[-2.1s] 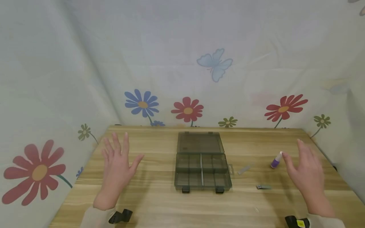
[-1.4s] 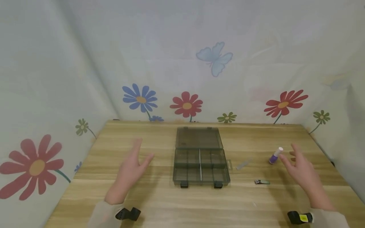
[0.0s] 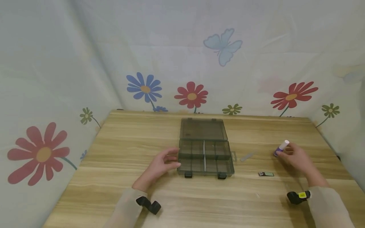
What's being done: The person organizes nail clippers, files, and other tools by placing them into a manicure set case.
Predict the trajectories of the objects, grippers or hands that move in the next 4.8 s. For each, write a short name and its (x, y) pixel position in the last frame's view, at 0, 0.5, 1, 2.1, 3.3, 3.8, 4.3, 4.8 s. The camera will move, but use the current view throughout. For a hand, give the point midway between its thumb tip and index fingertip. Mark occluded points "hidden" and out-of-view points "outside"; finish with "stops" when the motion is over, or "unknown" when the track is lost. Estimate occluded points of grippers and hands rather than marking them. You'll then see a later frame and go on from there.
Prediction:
purple nail polish bottle with white cap: (281, 148) (281, 148) (282, 148) (257, 140) (225, 141) (220, 146) (218, 148) (215, 152)
right hand: (272, 148) (271, 150) (271, 148) (248, 141) (221, 143) (216, 148) stops

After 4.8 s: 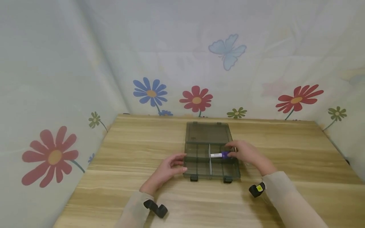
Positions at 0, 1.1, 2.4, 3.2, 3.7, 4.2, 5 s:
metal nail clipper: (271, 178) (271, 178) hidden (271, 176) (270, 172) (265, 165) (253, 154)
right hand: (222, 150) (241, 149) (259, 171) (262, 175) (261, 171) (257, 166) (246, 155)

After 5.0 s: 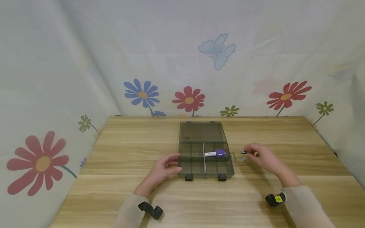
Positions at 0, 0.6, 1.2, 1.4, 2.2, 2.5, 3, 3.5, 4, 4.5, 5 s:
metal nail clipper: (246, 152) (236, 148) (226, 148) (222, 148) (203, 148) (198, 149) (192, 151) (192, 153) (194, 157) stops
right hand: (239, 153) (229, 148) (220, 148) (216, 149) (199, 148) (193, 149) (188, 151) (188, 152) (189, 151) (194, 150) (207, 147)

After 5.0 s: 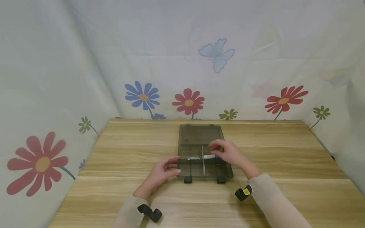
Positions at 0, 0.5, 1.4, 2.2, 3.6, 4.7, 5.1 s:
thin silver nail file: (249, 157) (249, 157) (249, 157) (245, 163) (243, 161) (238, 151) (233, 148)
right hand: (206, 149) (220, 145) (239, 150) (239, 159) (240, 160) (236, 151) (230, 148)

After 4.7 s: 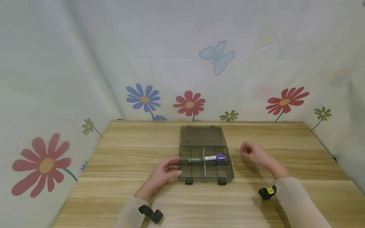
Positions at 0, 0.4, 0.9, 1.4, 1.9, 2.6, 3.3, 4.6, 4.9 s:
thin silver nail file: (240, 151) (234, 147) (221, 147) (209, 151) (195, 159) (187, 167) (186, 169) (193, 171) (193, 171)
right hand: (237, 152) (231, 148) (220, 147) (207, 152) (194, 158) (186, 166) (185, 166) (204, 160) (210, 161)

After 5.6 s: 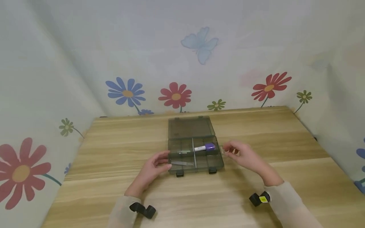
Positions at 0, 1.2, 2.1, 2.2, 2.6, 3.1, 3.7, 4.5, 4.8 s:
small clear artificial nail tip: hidden hidden (244, 182) (244, 182) (241, 176) (233, 166) (218, 160) (202, 160) (201, 160)
right hand: (220, 151) (240, 177) (239, 182) (239, 181) (237, 177) (229, 166) (213, 159) (199, 159) (197, 159)

